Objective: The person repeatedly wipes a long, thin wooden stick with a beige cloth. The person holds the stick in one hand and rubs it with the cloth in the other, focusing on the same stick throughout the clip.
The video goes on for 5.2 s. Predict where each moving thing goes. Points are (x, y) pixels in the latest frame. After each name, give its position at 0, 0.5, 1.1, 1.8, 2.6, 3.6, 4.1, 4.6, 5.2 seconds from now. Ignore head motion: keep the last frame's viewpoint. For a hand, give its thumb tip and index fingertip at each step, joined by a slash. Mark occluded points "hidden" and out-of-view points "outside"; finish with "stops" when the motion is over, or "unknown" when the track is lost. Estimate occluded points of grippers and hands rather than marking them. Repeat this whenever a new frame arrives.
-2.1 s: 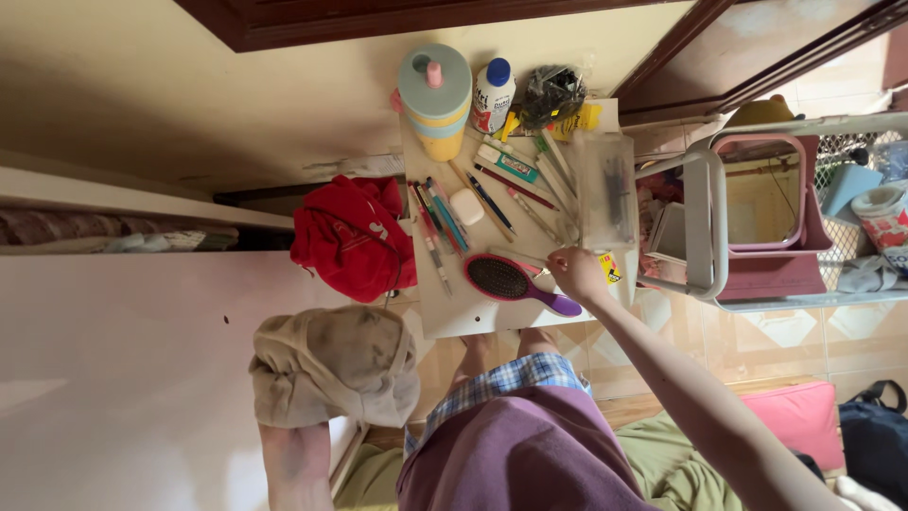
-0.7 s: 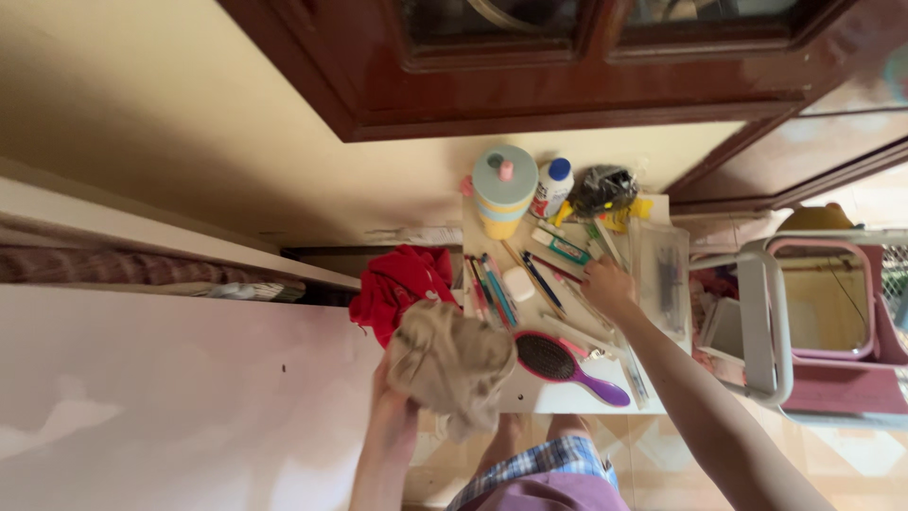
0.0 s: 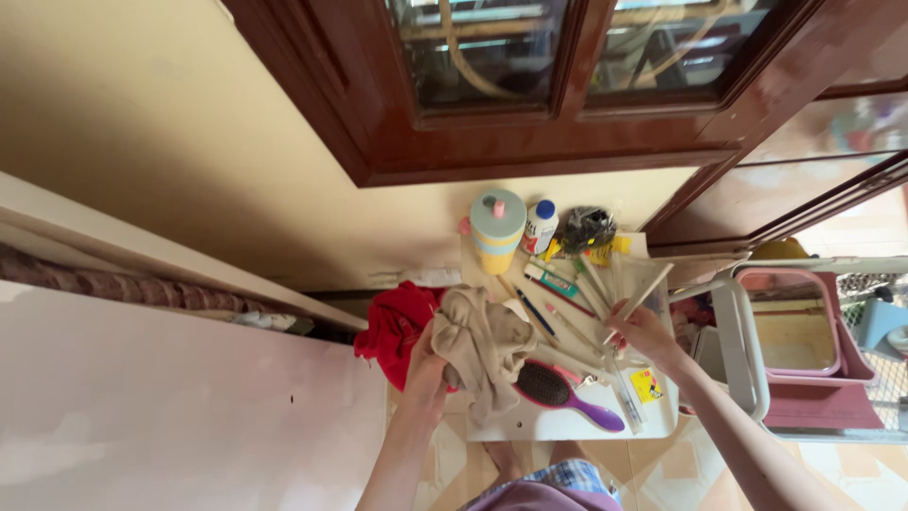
beige cloth: (482, 345) (568, 319) (599, 307) (583, 310) (508, 363) (498, 357) (492, 370) (517, 337) (534, 359)
long pale wooden stick: (638, 302) (615, 263) (751, 263) (723, 261) (534, 313) (538, 302) (539, 311) (511, 259) (519, 281)
left hand: (462, 339)/(459, 313) (554, 300)/(557, 270) (506, 268)/(507, 257) (487, 276)/(512, 249) (487, 256)/(504, 254) (475, 272)/(502, 252) (500, 282)/(514, 258) (420, 231)/(441, 220) (456, 241)/(473, 230)
right hand: (609, 322)/(609, 321) (584, 313)/(578, 304) (704, 295)/(710, 295) (690, 303)/(684, 297) (535, 363)/(532, 328) (534, 375)/(523, 342) (537, 387)/(551, 385) (603, 339)/(589, 311) (566, 338)/(569, 303)

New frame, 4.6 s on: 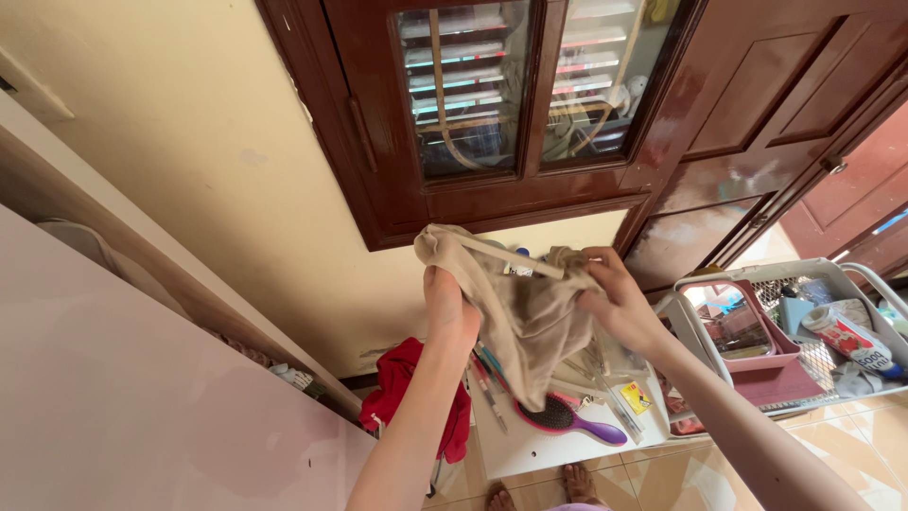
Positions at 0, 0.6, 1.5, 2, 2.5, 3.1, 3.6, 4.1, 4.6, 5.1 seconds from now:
beige cloth: (525, 312) (541, 315) (551, 332) (550, 335) (558, 342) (557, 339) (550, 323) (566, 337) (564, 339) (547, 313)
long pale wooden stick: (511, 257) (522, 258) (521, 265) (526, 259) (533, 256) (530, 261) (509, 245) (507, 232) (500, 229) (491, 230)
left hand: (444, 243)/(456, 238) (471, 245)/(481, 240) (463, 232)/(481, 248) (470, 222)/(487, 240) (482, 231)/(489, 223) (489, 238)/(497, 237) (489, 243)/(502, 234) (531, 250)/(534, 248) (534, 260)/(537, 261) (495, 237)/(496, 240)
right hand: (586, 301)/(572, 284) (561, 285)/(558, 265) (570, 294)/(562, 294) (579, 288)/(571, 283) (585, 273)/(568, 286) (576, 277)/(564, 297) (563, 274)/(546, 287) (564, 270)/(548, 281) (560, 271)/(545, 282) (553, 279)/(548, 284)

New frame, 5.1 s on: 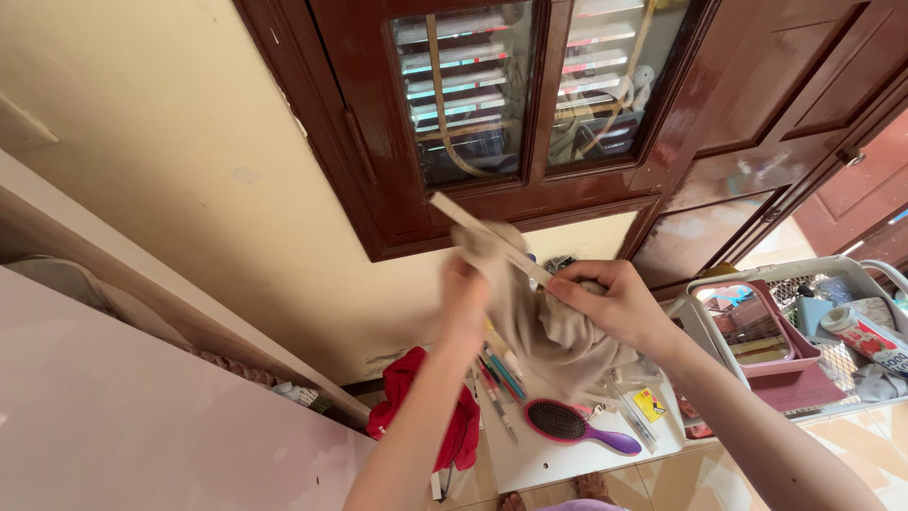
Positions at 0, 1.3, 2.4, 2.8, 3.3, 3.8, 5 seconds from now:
beige cloth: (550, 324) (587, 309) (637, 304) (631, 290) (628, 292) (633, 282) (637, 274)
long pale wooden stick: (491, 240) (565, 248) (594, 242) (602, 245) (605, 238) (604, 219) (627, 227)
left hand: (495, 247)/(496, 249) (487, 243)/(503, 252) (547, 225)/(549, 221) (555, 228)/(557, 221) (516, 237)/(531, 227) (551, 244)/(546, 225) (563, 219)/(563, 214)
right hand: (556, 289)/(551, 295) (639, 219)/(616, 218) (650, 243)/(633, 260) (651, 260)/(636, 260) (661, 240)/(648, 231) (662, 236)/(649, 226) (667, 246)/(658, 224)

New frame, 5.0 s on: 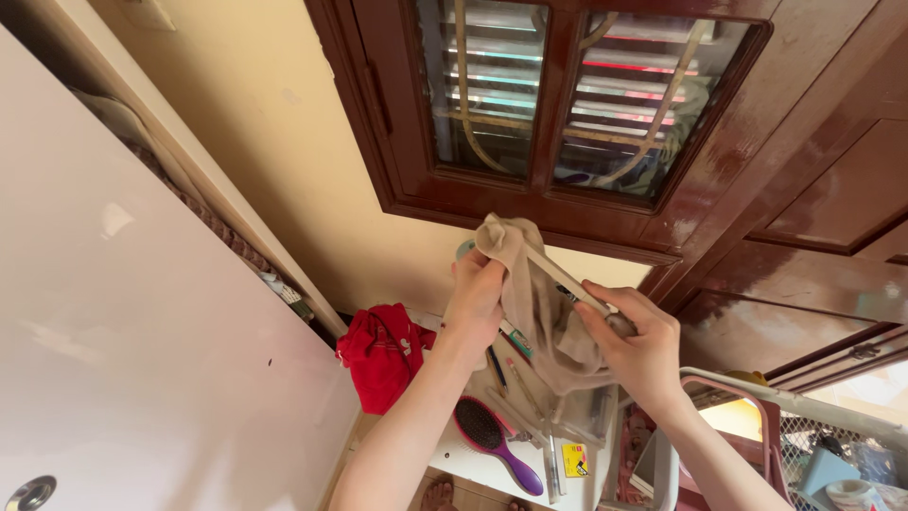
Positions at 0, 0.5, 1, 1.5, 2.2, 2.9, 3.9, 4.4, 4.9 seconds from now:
beige cloth: (546, 324) (552, 335) (543, 333) (549, 338) (578, 372) (574, 366) (589, 374) (452, 340) (360, 393)
long pale wooden stick: (556, 274) (548, 260) (546, 262) (536, 257) (605, 284) (605, 295) (566, 262) (577, 294) (540, 383)
left hand: (505, 239)/(514, 236) (491, 230)/(504, 228) (489, 230)/(505, 228) (511, 238)/(520, 241) (565, 327)/(554, 313) (519, 302)/(528, 292) (579, 370)/(581, 320) (409, 336)/(409, 321) (313, 398)/(323, 380)
right hand: (584, 311)/(589, 286) (595, 300)/(578, 300) (587, 305)/(575, 297) (586, 306)/(573, 305) (619, 275)/(600, 276) (625, 295)/(607, 278) (626, 290)/(612, 280) (632, 326)/(623, 313) (583, 411)/(579, 406)

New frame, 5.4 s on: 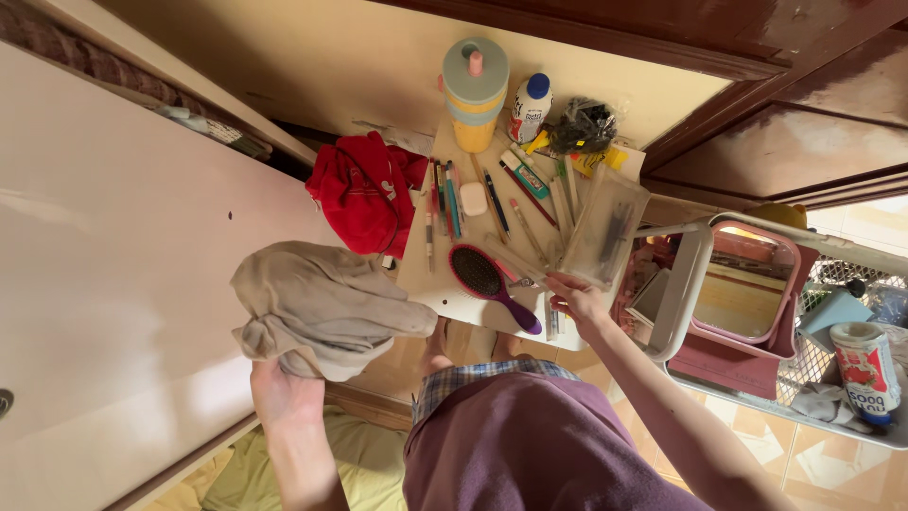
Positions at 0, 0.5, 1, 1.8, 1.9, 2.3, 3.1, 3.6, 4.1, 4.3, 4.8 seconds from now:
beige cloth: (324, 308) (309, 322) (306, 322) (395, 252) (411, 241) (468, 238) (537, 224) (555, 227) (594, 223) (602, 226) (622, 250)
long pale wooden stick: (572, 187) (572, 187) (572, 187) (539, 171) (529, 175) (509, 180) (584, 171) (572, 177) (565, 141) (579, 140) (618, 131)
left hand: (266, 333)/(273, 302) (257, 347)/(255, 327) (251, 346)/(254, 318) (359, 262)/(356, 242) (379, 249)/(380, 232) (449, 238)/(455, 222) (523, 190)/(517, 153) (513, 139)/(523, 129) (489, 126)/(505, 103) (507, 122)/(500, 80) (610, 157)/(588, 108)
right hand: (550, 281)/(547, 274) (545, 275)/(549, 273) (560, 225)/(573, 226) (538, 184)/(547, 179) (528, 186)/(529, 176) (492, 214)/(487, 195) (559, 220)/(589, 200) (595, 232)/(616, 209) (751, 222)/(785, 141) (791, 165)/(716, 183) (668, 217)/(643, 191)

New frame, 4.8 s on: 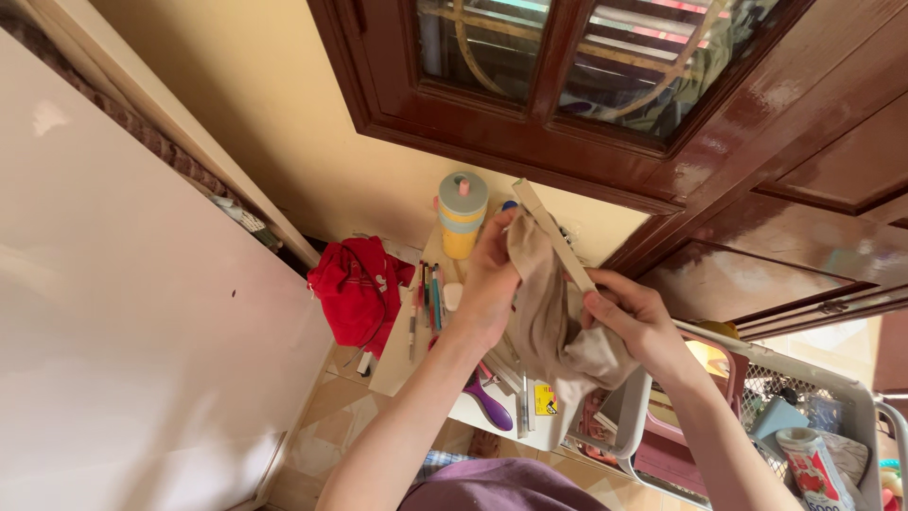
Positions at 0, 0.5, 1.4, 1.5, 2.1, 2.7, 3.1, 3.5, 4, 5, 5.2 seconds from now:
beige cloth: (556, 319) (556, 304) (550, 301) (550, 294) (551, 298) (547, 280) (551, 286) (557, 286) (569, 304) (568, 313) (564, 319)
long pale wooden stick: (555, 237) (569, 265) (571, 253) (573, 238) (565, 248) (553, 233) (564, 223) (572, 218) (567, 228) (570, 239) (557, 241)
left hand: (542, 246)/(528, 216) (531, 217)/(535, 204) (521, 192)/(532, 194) (507, 190)/(528, 184) (530, 200)/(539, 198) (492, 189)/(508, 190) (481, 204)/(499, 185) (477, 206)/(510, 188) (543, 204)/(542, 197) (543, 207)/(537, 203) (524, 179)/(512, 213)
right hand: (589, 297)/(572, 279) (595, 309)/(594, 284) (603, 314)/(606, 284) (617, 308)/(607, 280) (595, 310)/(596, 276) (606, 288)/(598, 264) (617, 276)/(602, 259) (625, 269)/(601, 258) (612, 275)/(589, 265) (620, 278)/(598, 288) (614, 287)/(588, 289)

